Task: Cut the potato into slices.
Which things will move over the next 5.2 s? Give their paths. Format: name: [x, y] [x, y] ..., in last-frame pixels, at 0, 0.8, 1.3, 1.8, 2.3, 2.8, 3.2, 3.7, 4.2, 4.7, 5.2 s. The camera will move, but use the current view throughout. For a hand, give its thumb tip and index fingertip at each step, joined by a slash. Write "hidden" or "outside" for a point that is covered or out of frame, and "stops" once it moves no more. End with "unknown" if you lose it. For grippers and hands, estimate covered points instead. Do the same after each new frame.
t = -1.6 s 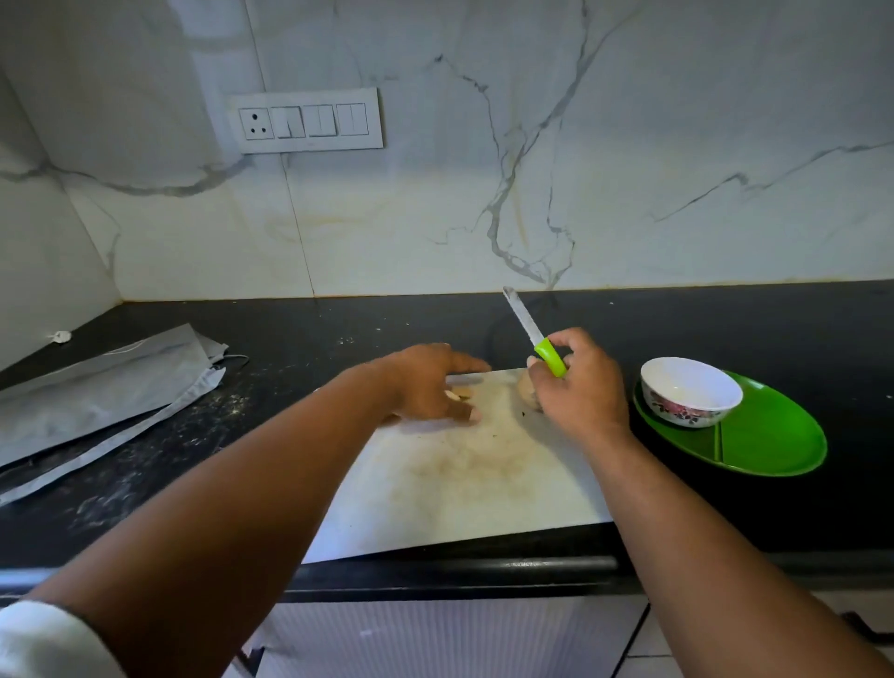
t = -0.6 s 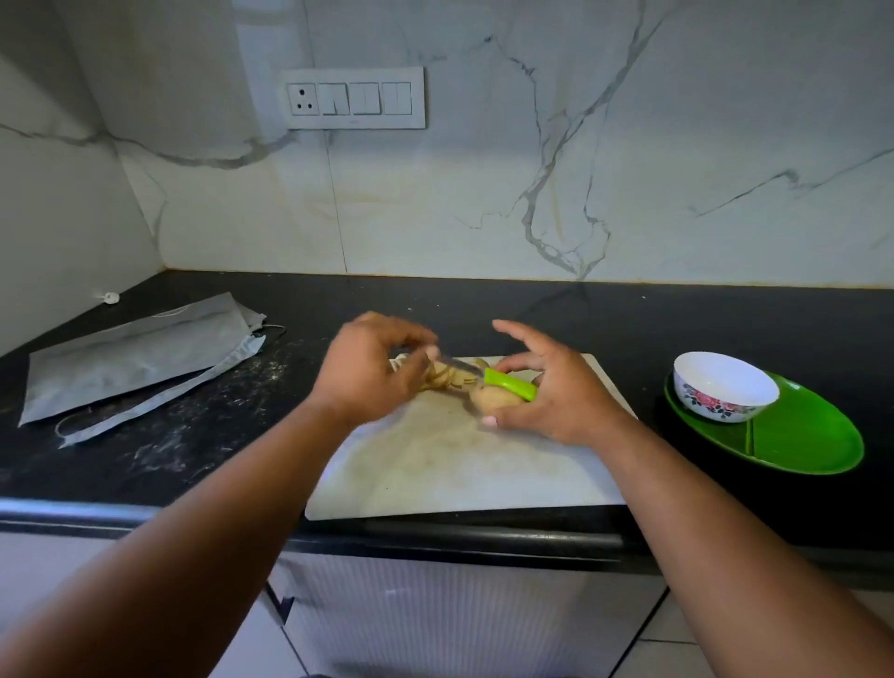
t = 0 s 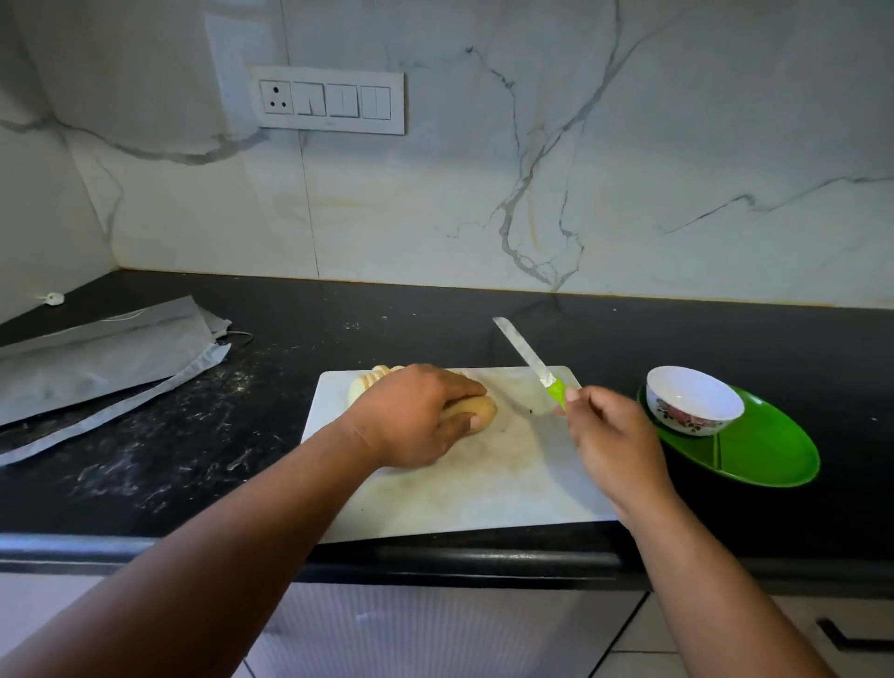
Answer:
green-handled knife: [546, 379] [560, 413] [559, 414] [558, 435] [548, 427] [521, 395] [534, 458] [534, 419] [519, 410] [550, 446] [528, 419]
potato: [469, 412] [506, 432] [502, 406] stops
left hand: [479, 414]/[486, 391] [523, 452]/[517, 409] [515, 415]/[512, 375] [507, 413]/[497, 372] [512, 415]/[499, 376] [511, 417]/[503, 379] [510, 416]/[500, 375] [513, 419]/[501, 376] [512, 421]/[502, 380] [511, 415]/[499, 374] [502, 411]/[497, 375]
right hand: [568, 389]/[559, 419] [578, 439]/[567, 398] [578, 440]/[564, 399] [577, 459]/[565, 404] [558, 459]/[561, 393] [534, 427]/[538, 376] [550, 513]/[551, 435] [550, 463]/[558, 393] [529, 440]/[528, 388] [564, 487]/[566, 415] [534, 452]/[543, 387]

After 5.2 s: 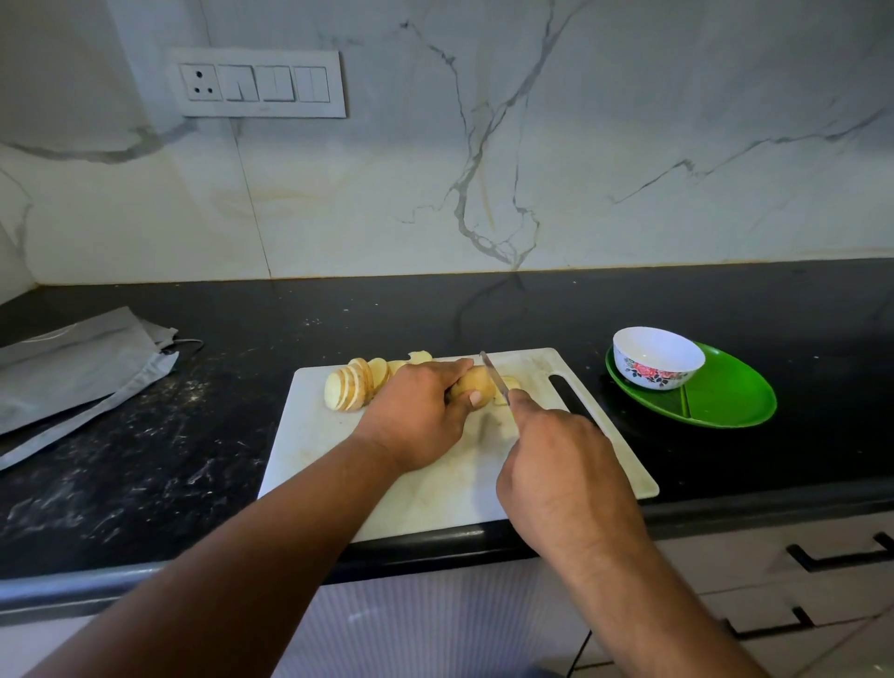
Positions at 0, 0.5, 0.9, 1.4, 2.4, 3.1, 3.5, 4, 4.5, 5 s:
green-handled knife: [503, 389] [492, 405] [511, 409] [499, 385] [486, 419] [491, 381] [486, 382] [484, 417] [492, 387] [482, 382]
left hand: [476, 387]/[467, 353] [475, 391]/[472, 359] [477, 391]/[465, 351] [480, 391]/[464, 357] [479, 390]/[465, 359] [470, 389]/[462, 358] [474, 394]/[469, 368] [473, 390]/[470, 366] [479, 397]/[469, 368] [481, 398]/[473, 372]
right hand: [513, 421]/[515, 355] [497, 412]/[491, 383] [529, 454]/[521, 381] [512, 415]/[514, 349] [501, 452]/[496, 384] [504, 406]/[503, 349] [499, 399]/[488, 364] [494, 450]/[490, 387] [514, 416]/[506, 355] [495, 399]/[482, 372]

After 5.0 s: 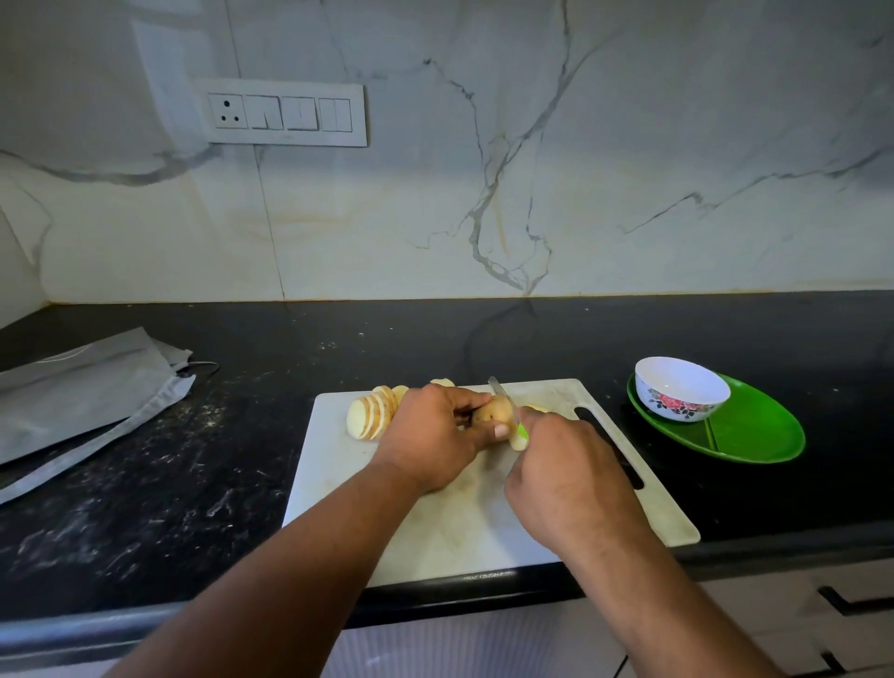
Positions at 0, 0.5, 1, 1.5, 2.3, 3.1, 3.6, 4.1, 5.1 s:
green-handled knife: [511, 412] [522, 464] [524, 418] [513, 415] [543, 440] [504, 401] [509, 451] [552, 457] [534, 431]
right hand: [526, 430]/[510, 402] [542, 504]/[527, 438] [548, 447]/[534, 383] [525, 430]/[510, 381] [568, 477]/[553, 400] [524, 431]/[512, 390] [518, 474]/[504, 424] [577, 495]/[561, 416] [547, 457]/[543, 394]

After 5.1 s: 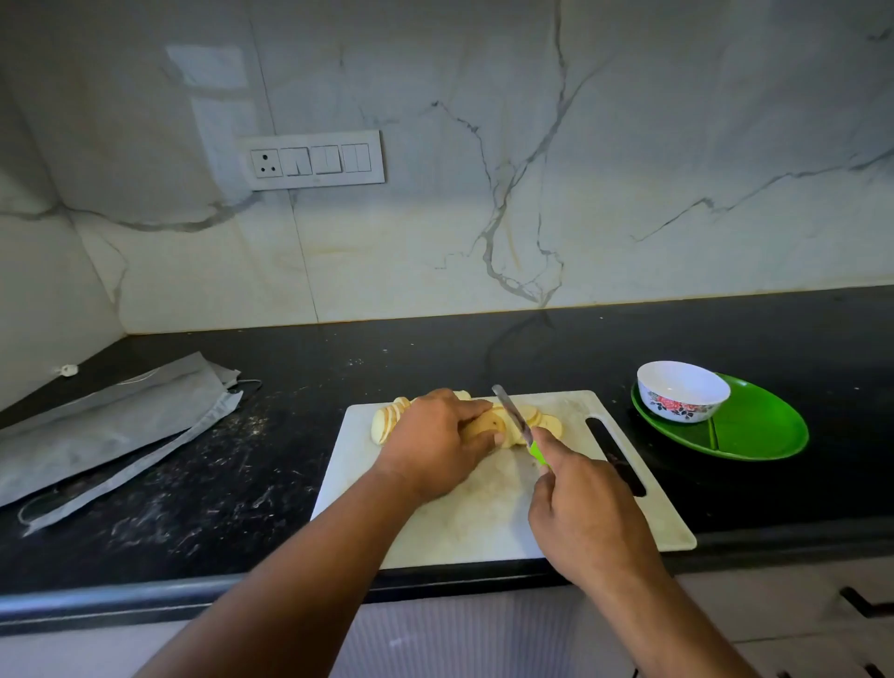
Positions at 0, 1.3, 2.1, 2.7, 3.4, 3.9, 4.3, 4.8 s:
green-handled knife: [525, 431] [495, 477] [468, 455] [495, 491] [465, 458] [476, 511] [477, 473] [473, 478]
potato: [483, 426] [458, 455] stops
left hand: [501, 429]/[489, 395] [478, 486]/[459, 433] [468, 482]/[456, 446] [466, 482]/[454, 445] [467, 480]/[456, 444] [465, 478]/[455, 445] [468, 481]/[462, 455] [473, 485]/[455, 439]
right hand: [536, 453]/[534, 398] [508, 500]/[507, 427] [482, 502]/[477, 431] [504, 549]/[508, 456] [471, 505]/[473, 430] [502, 572]/[490, 479] [489, 522]/[493, 435] [481, 503]/[484, 428]

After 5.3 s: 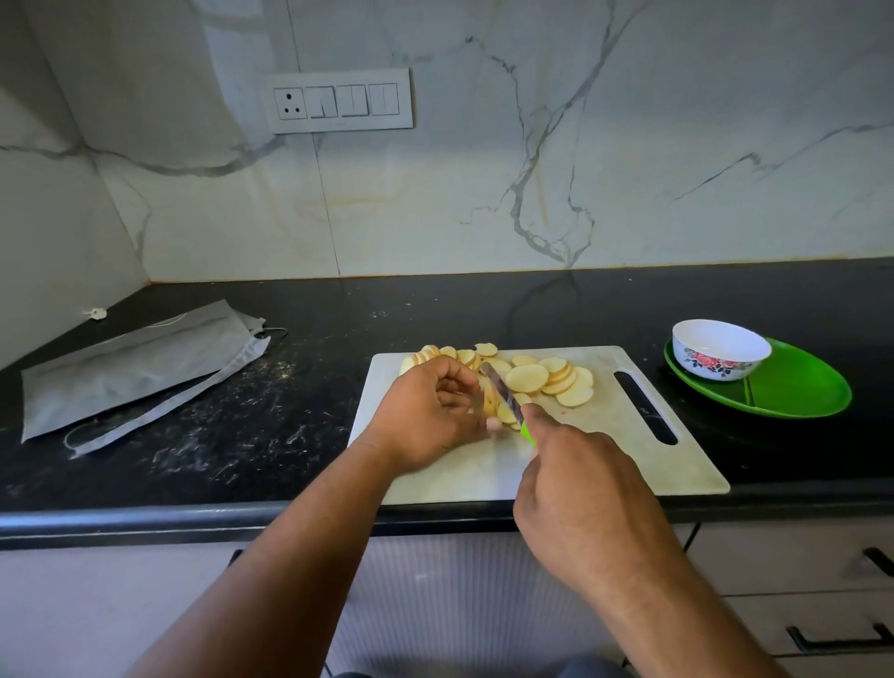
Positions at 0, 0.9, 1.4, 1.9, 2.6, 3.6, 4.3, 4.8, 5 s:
green-handled knife: [515, 410] [517, 405] [525, 395] [501, 398] [503, 410] [494, 398] [491, 405] [527, 456] [594, 402]
left hand: [495, 424]/[476, 390] [503, 414]/[499, 388] [519, 423]/[505, 393] [508, 425]/[479, 381] [491, 416]/[470, 384] [491, 409]/[472, 381] [483, 409]/[471, 384] [485, 403]/[472, 377] [480, 395]/[473, 375]
right hand: [526, 437]/[526, 366] [526, 424]/[528, 360] [547, 414]/[539, 359] [515, 415]/[515, 356] [509, 426]/[515, 359] [494, 459]/[508, 378] [486, 445]/[491, 374] [544, 488]/[532, 416] [612, 439]/[614, 374]

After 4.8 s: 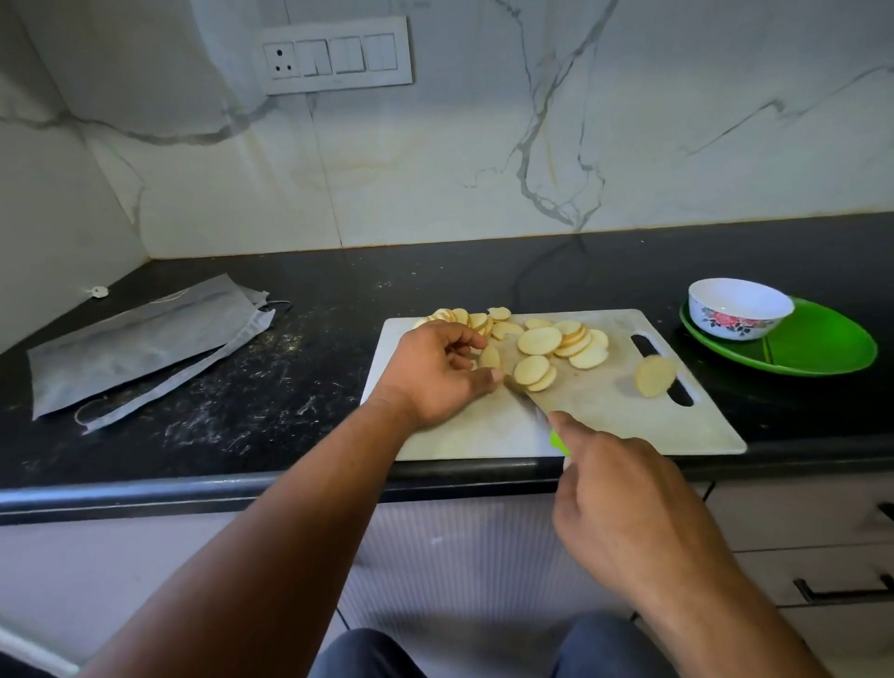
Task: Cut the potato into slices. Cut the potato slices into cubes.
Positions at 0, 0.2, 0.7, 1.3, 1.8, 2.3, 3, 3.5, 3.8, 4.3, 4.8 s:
green-handled knife: [545, 419] [613, 363] [641, 341] [629, 279] [546, 262] [476, 265] [446, 252] [429, 264] [402, 269] [411, 259] [432, 303]
stack of potato slices: [455, 319] [455, 319] [455, 319] [455, 319] [444, 308] [428, 308] [409, 301] [400, 314] [379, 318] [369, 318] [370, 319]
pile of round potato slices: [555, 348] [555, 348] [555, 348] [555, 348] [520, 330] [451, 346] [450, 341] [437, 350] [415, 355] [410, 350] [406, 345]
single potato slice: [655, 376] [655, 376] [656, 364] [609, 314] [530, 289] hidden hidden hidden hidden hidden hidden
left hand: [498, 369]/[483, 344] [493, 361]/[485, 341] [496, 357]/[484, 343] [448, 274]/[442, 275] [435, 247]/[449, 277] [428, 262]/[447, 281] [395, 254]/[416, 261] [433, 301]/[429, 290] [396, 271]/[409, 289] [362, 256]/[396, 282] [352, 249]/[392, 284]
right hand: [563, 451]/[548, 379] [632, 401]/[634, 334] [649, 373]/[675, 382] [624, 295]/[625, 323] [544, 277]/[537, 289] [468, 283]/[459, 298] [446, 277]/[432, 280] [424, 286]/[414, 295] [407, 291]/[394, 301] [414, 281]/[400, 291] [428, 346]/[432, 327]

